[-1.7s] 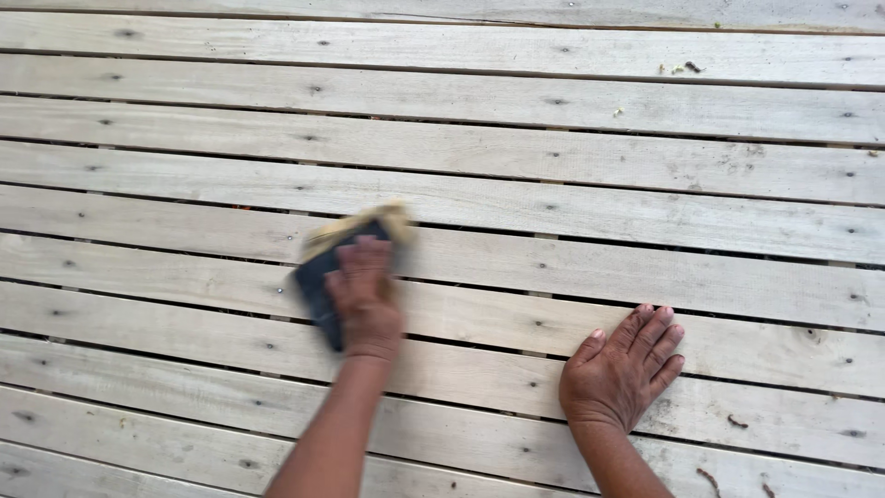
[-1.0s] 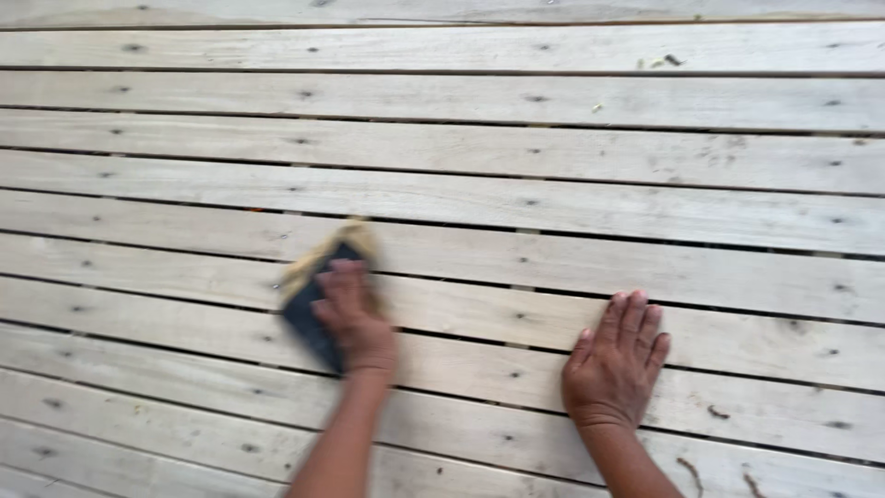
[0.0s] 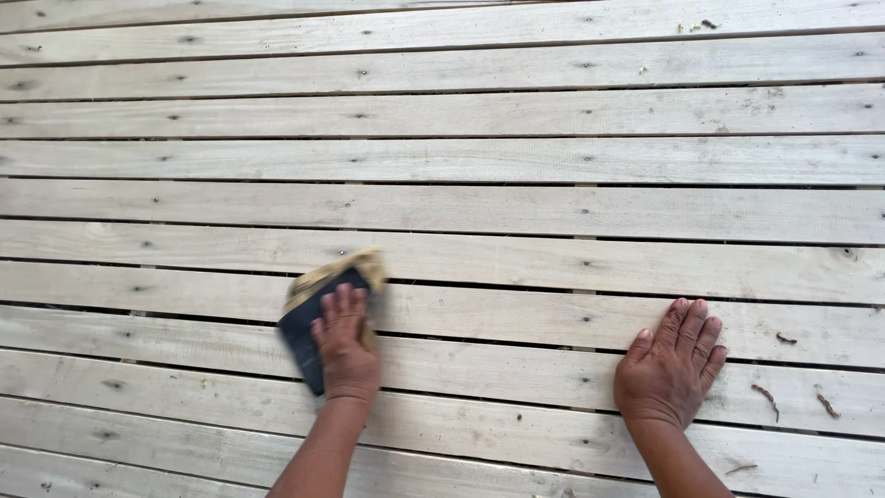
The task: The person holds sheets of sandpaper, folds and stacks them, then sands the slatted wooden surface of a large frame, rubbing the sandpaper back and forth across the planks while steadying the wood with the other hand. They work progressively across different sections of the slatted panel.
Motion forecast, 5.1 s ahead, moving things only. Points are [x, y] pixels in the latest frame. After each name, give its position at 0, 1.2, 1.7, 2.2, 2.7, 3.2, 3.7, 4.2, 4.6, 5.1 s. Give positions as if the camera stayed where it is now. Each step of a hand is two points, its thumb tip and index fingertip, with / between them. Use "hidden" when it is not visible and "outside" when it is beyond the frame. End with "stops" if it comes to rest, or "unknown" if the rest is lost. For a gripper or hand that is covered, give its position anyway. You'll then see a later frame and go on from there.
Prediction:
stack of black and tan sandpaper: [332, 318] [372, 315] [356, 309] [348, 293] [519, 291] [524, 273] [667, 283] [710, 259] [625, 222] [651, 187]
left hand: [382, 323]/[377, 282] [422, 323]/[418, 282] [402, 316]/[393, 276] [381, 302]/[383, 263] [526, 313]/[542, 276] [554, 307]/[560, 261] [659, 313]/[698, 273] [705, 295]/[740, 255] [652, 244]/[666, 196] [700, 191]/[699, 139]
right hand: [647, 330]/[688, 297] [644, 328]/[687, 295] [643, 329]/[687, 296] [643, 330]/[687, 297] [638, 331]/[682, 300] [625, 311]/[649, 265] [767, 341]/[813, 311] [751, 344]/[794, 313] [790, 347]/[848, 322] outside

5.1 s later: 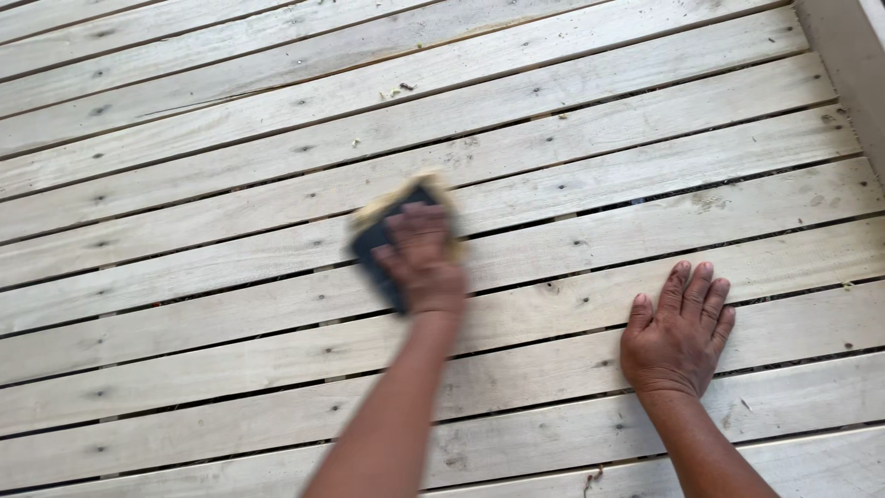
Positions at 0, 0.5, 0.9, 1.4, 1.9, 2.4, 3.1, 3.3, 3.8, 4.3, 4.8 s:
stack of black and tan sandpaper: [407, 241] [385, 255] [508, 228] [546, 219] [703, 172] [744, 156] [662, 166] [537, 205] [459, 233] [629, 223] [667, 195]
left hand: [458, 231]/[433, 187] [438, 258]/[418, 210] [524, 253]/[544, 196] [567, 233]/[580, 184] [720, 196]/[736, 150] [766, 178]/[785, 126] [687, 188]/[703, 136] [588, 217]/[573, 160] [513, 242]/[508, 190] [648, 254]/[668, 204] [707, 236]/[709, 178]
right hand: [641, 298]/[686, 264] [638, 302]/[679, 267] [634, 304]/[674, 268] [749, 263]/[782, 221] [778, 263]/[821, 228] [772, 269]/[813, 234] [776, 267]/[820, 233] [779, 266]/[823, 230] stops

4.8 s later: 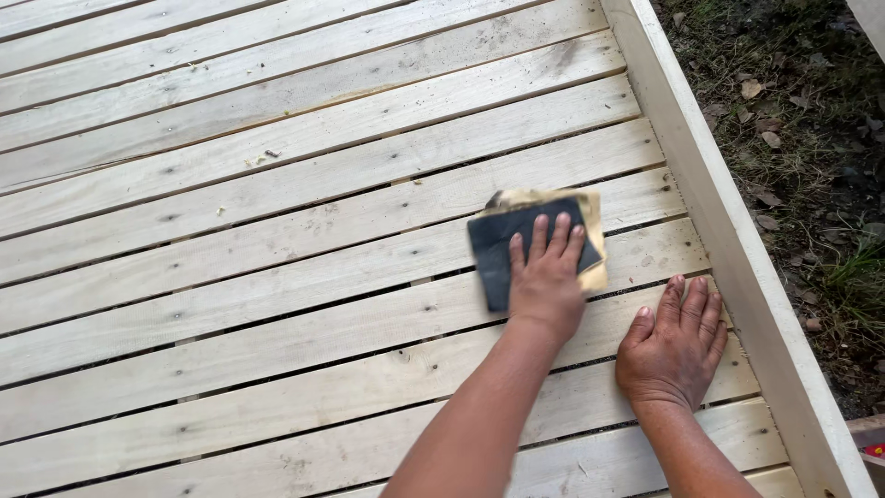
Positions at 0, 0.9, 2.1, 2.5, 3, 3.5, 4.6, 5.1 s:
stack of black and tan sandpaper: [536, 248] [530, 274] [591, 241] [586, 286] [619, 270] [519, 296] [426, 294] [443, 272]
left hand: [573, 287]/[573, 231] [565, 308]/[576, 255] [621, 270]/[628, 214] [623, 314]/[634, 260] [665, 305]/[667, 250] [566, 321]/[557, 256] [483, 313]/[471, 258] [468, 290]/[474, 238]
right hand: [645, 309]/[681, 274] [640, 311]/[677, 277] [671, 359]/[685, 317] [672, 360]/[687, 318] [669, 357]/[687, 320] [674, 355]/[689, 315] [686, 352]/[697, 311] [674, 350]/[692, 307]

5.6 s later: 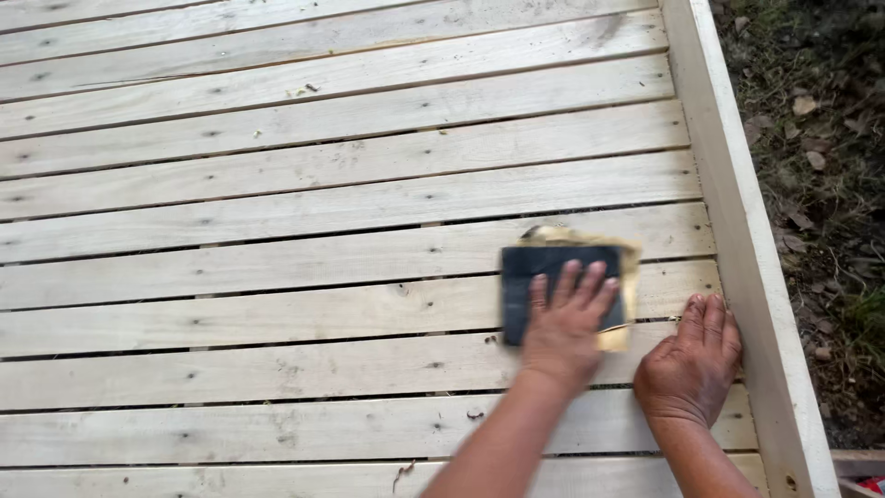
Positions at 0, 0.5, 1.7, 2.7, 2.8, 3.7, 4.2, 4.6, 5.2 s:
stack of black and tan sandpaper: [567, 289] [523, 289] [626, 300] [444, 299] [569, 295] [394, 301] [451, 310] [424, 325] [401, 355]
left hand: [574, 330]/[590, 280] [533, 321]/[546, 269] [645, 335]/[660, 288] [499, 311]/[494, 258] [597, 327]/[606, 271] [427, 314]/[435, 267] [456, 335]/[480, 284] [449, 346]/[455, 295] [423, 379]/[423, 326]
right hand: [674, 333]/[699, 294] [682, 326]/[702, 295] [685, 367]/[711, 333] [678, 373]/[701, 322] [673, 367]/[691, 323] [689, 361]/[694, 321] [694, 359]/[698, 324] [637, 352]/[651, 310] [457, 381]/[512, 341]

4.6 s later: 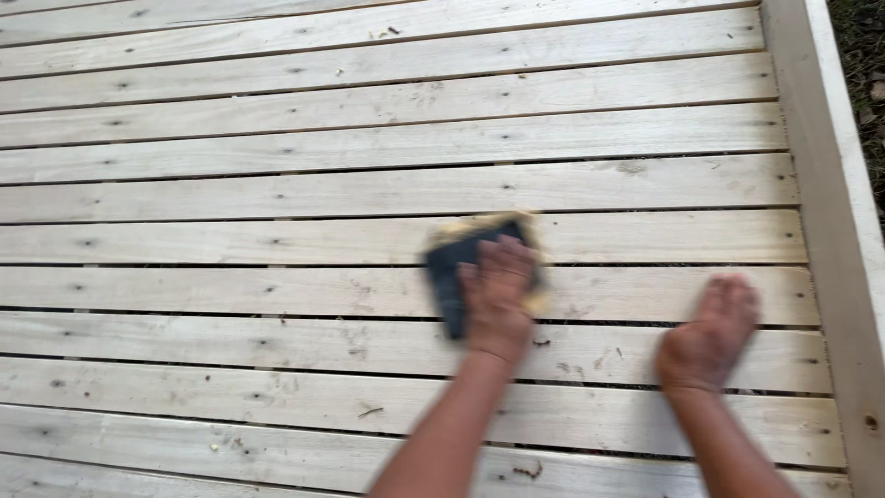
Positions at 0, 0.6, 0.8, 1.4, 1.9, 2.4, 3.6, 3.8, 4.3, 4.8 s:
stack of black and tan sandpaper: [485, 273] [459, 301] [384, 302] [324, 310] [318, 318] [307, 328] [364, 301] [598, 308] [547, 301] [449, 314]
left hand: [508, 294]/[519, 245] [479, 325]/[482, 275] [400, 325]/[413, 278] [364, 318]/[366, 279] [359, 334]/[362, 289] [333, 343]/[341, 295] [420, 308]/[417, 259] [612, 337]/[625, 287] [575, 327]/[584, 270] [494, 329]/[504, 276]
right hand: [699, 314]/[717, 273] [515, 326]/[575, 289] [526, 323]/[583, 291] [532, 321]/[590, 290] [535, 321]/[593, 290] [538, 322]/[594, 290] [688, 349]/[726, 312] [703, 361]/[738, 326] [701, 369]/[721, 327] [737, 374]/[761, 334]

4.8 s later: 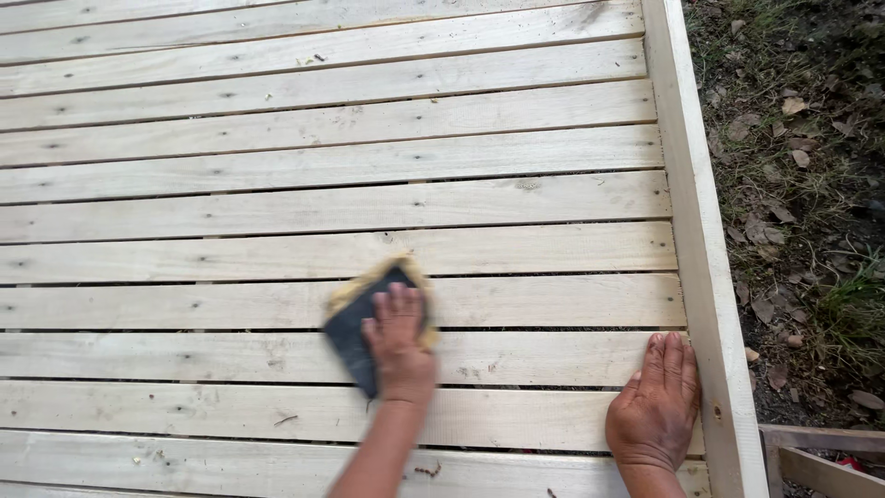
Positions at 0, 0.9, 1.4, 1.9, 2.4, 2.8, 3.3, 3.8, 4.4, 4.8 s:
stack of black and tan sandpaper: [379, 324] [605, 293] [591, 239] [563, 262] [578, 324] [503, 335] [430, 349] [408, 347] [426, 351] [256, 353]
left hand: [423, 337]/[430, 287] [609, 333]/[637, 291] [613, 261]/[626, 213] [586, 303]/[613, 261] [587, 367]/[623, 321] [512, 372]/[536, 327] [440, 374]/[452, 332] [420, 375]/[433, 325] [430, 381]/[450, 337] [313, 345]/[300, 308]
right hand: [640, 373]/[660, 335] [634, 375]/[654, 339] [633, 386]/[649, 342] [650, 391]/[679, 353] [648, 388]/[685, 352] [629, 369]/[656, 336] [530, 411]/[547, 370] [536, 398]/[587, 371] [544, 397]/[594, 369] [544, 396]/[594, 369]

